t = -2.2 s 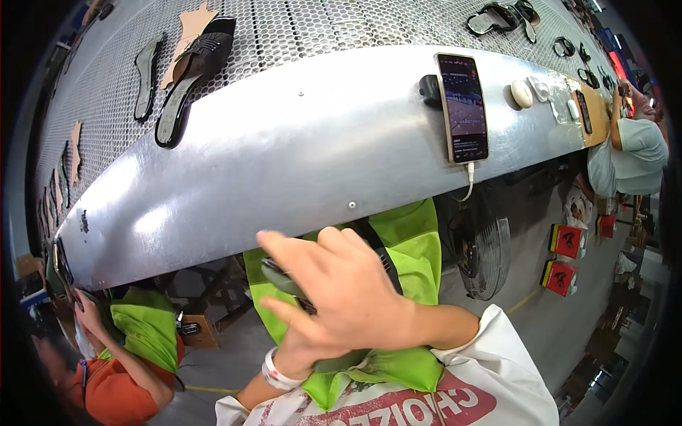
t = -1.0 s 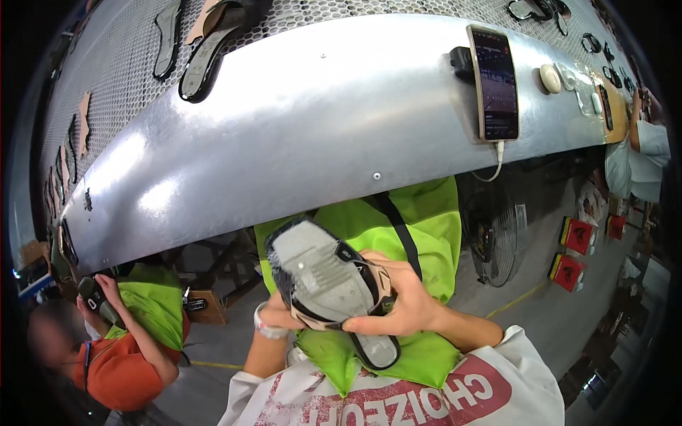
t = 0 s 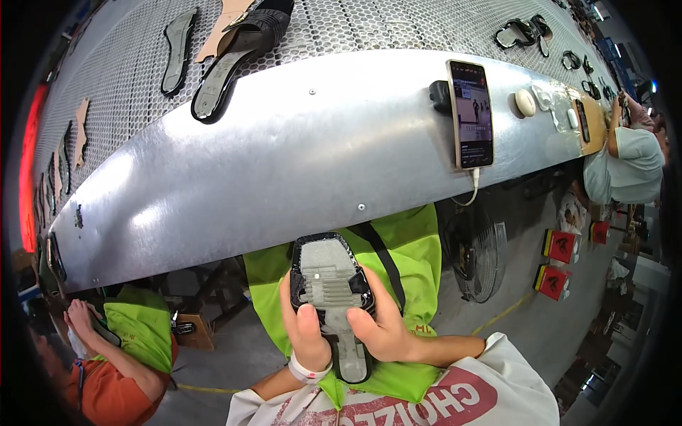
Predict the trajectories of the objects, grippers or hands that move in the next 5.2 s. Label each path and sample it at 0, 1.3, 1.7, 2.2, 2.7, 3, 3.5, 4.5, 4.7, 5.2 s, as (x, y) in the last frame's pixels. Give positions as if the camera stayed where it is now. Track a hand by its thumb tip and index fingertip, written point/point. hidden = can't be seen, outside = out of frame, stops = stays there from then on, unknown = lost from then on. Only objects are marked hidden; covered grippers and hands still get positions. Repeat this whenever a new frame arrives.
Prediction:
green shoe last: hidden hidden hidden hidden hidden (268, 316) (250, 307) (141, 182) (144, 183) (114, 179)
black buckle sandal: (334, 298) (338, 304) (328, 312) (323, 319) (301, 300) (275, 260) (418, 3) outside stops
black-edged grey sole: (178, 51) (178, 51) (178, 51) (178, 51) (178, 51) (178, 51) (178, 51) (207, 33) outside (131, 267)
black buckle strap with tan lining: (224, 23) (224, 23) (224, 23) (224, 23) (224, 23) (224, 23) (224, 23) outside outside (132, 256)
left hand: (302, 305)/(307, 271) (346, 351)/(298, 271) (291, 308)/(309, 273) (297, 357)/(319, 297) (313, 359)/(322, 303) (310, 329)/(288, 276) (278, 338)/(243, 297) (172, 236)/(142, 207) (170, 235)/(143, 204) (131, 304)/(123, 248)
right hand: (346, 313)/(344, 260) (364, 311)/(349, 273) (350, 303)/(341, 289) (342, 317)/(335, 305) (344, 324)/(319, 276) (316, 337)/(332, 286) (474, 0)/(396, 12) (203, 42)/(253, 3) (210, 27)/outside (149, 339)/(131, 254)

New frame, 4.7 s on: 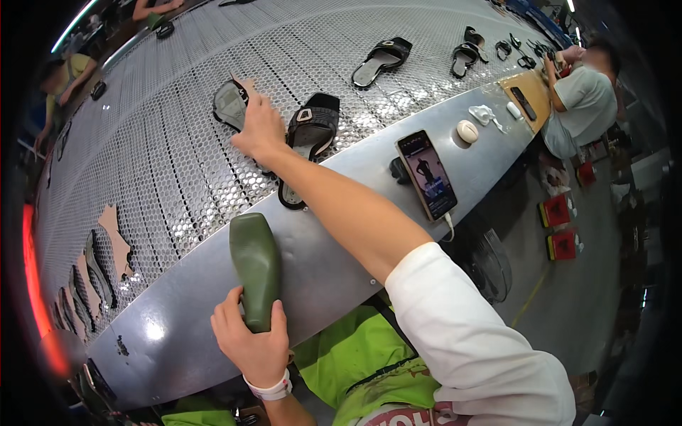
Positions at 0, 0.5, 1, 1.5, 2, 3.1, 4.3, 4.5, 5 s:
green shoe last: (256, 268) (261, 260) (261, 260) (266, 326) (370, 360) (361, 378) (352, 382) (335, 399) (335, 399)
black-edged grey sole: (239, 115) (263, 321) (331, 302) (337, 298) (338, 315) (327, 338) (316, 340) (299, 356) (299, 356)
black buckle strap with tan lining: (248, 87) (246, 346) (254, 414) (201, 357) (305, 373) (294, 388) (302, 385) (312, 388) (341, 409)
left hand: (272, 309)/(242, 290) (277, 359)/(244, 325) (258, 409)/(173, 378) (267, 363)/(237, 348) (337, 380)/(318, 369) (331, 378)/(314, 373) (325, 386)/(306, 382) (309, 403)/(294, 390) outside/(299, 425)
right hand: (232, 139)/(253, 110) (311, 373)/(280, 314) (373, 339)/(333, 304) (355, 319)/(330, 299) (378, 360)/(350, 363) (362, 377)/(354, 382) (353, 386)/(353, 393) (364, 368)/(351, 355) (370, 395)/(359, 388)

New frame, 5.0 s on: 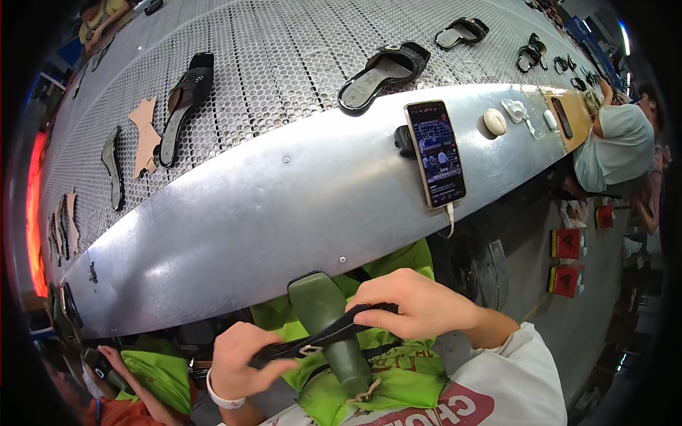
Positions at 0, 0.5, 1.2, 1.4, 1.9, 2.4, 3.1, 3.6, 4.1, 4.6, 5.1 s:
green shoe last: (330, 325) (330, 325) (330, 325) (330, 325) (330, 325) (330, 325) (330, 325) (330, 325) (262, 383) (265, 402) (293, 387)
black-edged grey sole: (306, 277) (306, 277) (306, 277) (306, 277) (306, 277) (306, 277) (306, 277) (306, 277) (245, 345) (251, 367) (287, 337)
black buckle strap with tan lining: (323, 339) (321, 342) (314, 339) (313, 340) (304, 347) (299, 354) (292, 366) (291, 349) (276, 373) (290, 388) (273, 381)
left hand: (296, 362)/(278, 342) (263, 337)/(265, 339) (254, 338)/(261, 338) (251, 338)/(260, 340) (244, 344)/(254, 344) (235, 352)/(248, 349) (240, 355)/(244, 354) (247, 333)/(252, 332) (228, 343)/(243, 341) (249, 349)/(254, 355) (253, 354)/(253, 356)
right hand: (359, 322)/(350, 313) (350, 321)/(344, 313) (354, 300)/(361, 293) (353, 302)/(363, 295) (361, 289)/(355, 293) (359, 294)/(353, 292) (316, 345)/(314, 337) (308, 314)/(306, 308) (278, 343)/(277, 341) (271, 371)/(274, 366) (292, 361)/(291, 332)

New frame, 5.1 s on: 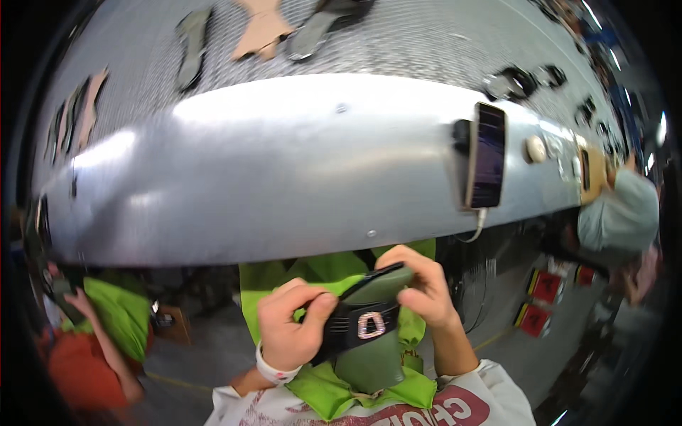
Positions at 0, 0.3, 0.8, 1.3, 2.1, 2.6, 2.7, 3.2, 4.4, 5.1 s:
green shoe last: (371, 335) (388, 348) (375, 343) (372, 345) (382, 352) (336, 345) (323, 347) (278, 332) (274, 386) hidden
black-edged grey sole: (371, 279) (401, 286) (376, 290) (377, 286) (400, 299) (330, 288) (310, 288) (250, 287) (252, 347) (287, 320)
black buckle strap with tan lining: (354, 328) (356, 335) (352, 337) (353, 329) (374, 334) (334, 338) (315, 339) (291, 340) (245, 375) (266, 332)
left hand: (330, 295)/(325, 298) (338, 313)/(333, 313) (339, 321)/(338, 306) (318, 347)/(317, 335) (352, 348)/(357, 345) (303, 339)/(322, 335) (299, 345)/(314, 327) (310, 378)/(317, 326) (238, 362)/(283, 310) (212, 316)/(252, 292)
right hand: (398, 300)/(385, 272) (385, 293)/(390, 282) (368, 303)/(370, 287) (372, 307)/(357, 289) (420, 312)/(392, 297) (333, 316)/(337, 294) (314, 315)/(326, 296) (269, 333)/(287, 291) (283, 381)/(274, 344) (309, 327)/(283, 290)

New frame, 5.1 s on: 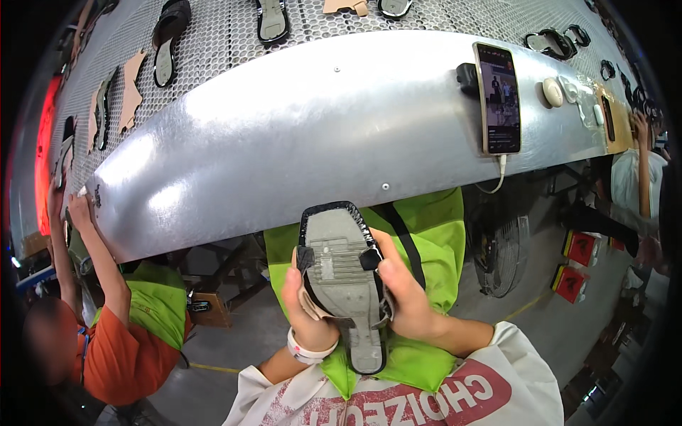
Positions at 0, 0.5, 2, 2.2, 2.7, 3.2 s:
black-edged grey sole: (344, 282) (356, 284) (357, 285) (358, 286) (326, 271) (316, 164)
black buckle strap with tan lining: (341, 279) (355, 274) (356, 282) (356, 282) (319, 271) (304, 172)
left hand: (281, 272)/(320, 243) (319, 280)/(323, 240) (352, 325)/(318, 248) (356, 335)/(317, 251) (334, 333)/(351, 268) (348, 313)/(317, 254)
right hand: (390, 261)/(355, 235) (374, 288)/(368, 240) (367, 333)/(373, 249) (375, 333)/(372, 255) (367, 308)/(370, 230) (360, 268)/(372, 222)

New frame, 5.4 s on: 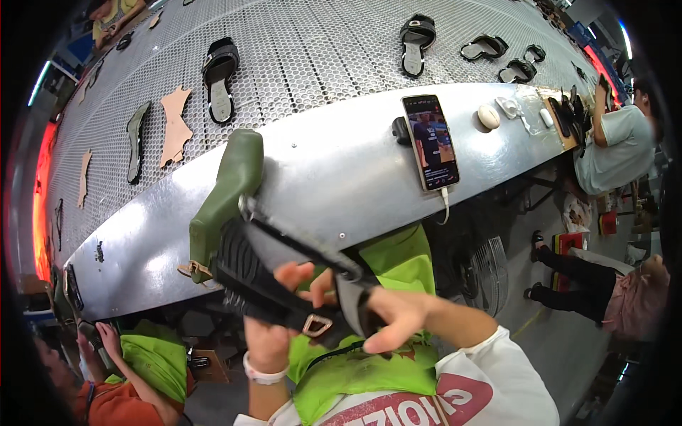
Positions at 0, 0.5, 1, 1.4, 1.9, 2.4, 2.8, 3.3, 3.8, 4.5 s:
green shoe last: (226, 200) (226, 200) (299, 246) (305, 312) (298, 323) (294, 325) (281, 321) (259, 321) stops
black-edged grey sole: (320, 259) (321, 252) (308, 180) (292, 266) (286, 277) (280, 277) (260, 271) (240, 274) stops
black buckle strap with tan lining: (272, 293) (197, 227) (269, 320) (245, 305) (245, 320) (258, 326) (241, 315) (267, 335) (280, 321) (273, 320)
left hand: (270, 322)/(262, 271) (195, 256)/(169, 233) (293, 329)/(262, 305) (279, 308)/(268, 300) (271, 312)/(267, 303) (266, 316)/(261, 302) (241, 322)/(239, 302) (228, 331)/(223, 326) (234, 305)/(238, 306) (226, 303)/(238, 302)
right hand: (375, 340)/(314, 280) (308, 286)/(314, 243) (296, 266)/(293, 236) (310, 317)/(287, 311) (302, 323)/(284, 319) (295, 326)/(280, 321) (286, 318)/(299, 275) (283, 318)/(282, 313) (286, 290)/(283, 283) (273, 287)/(268, 289)

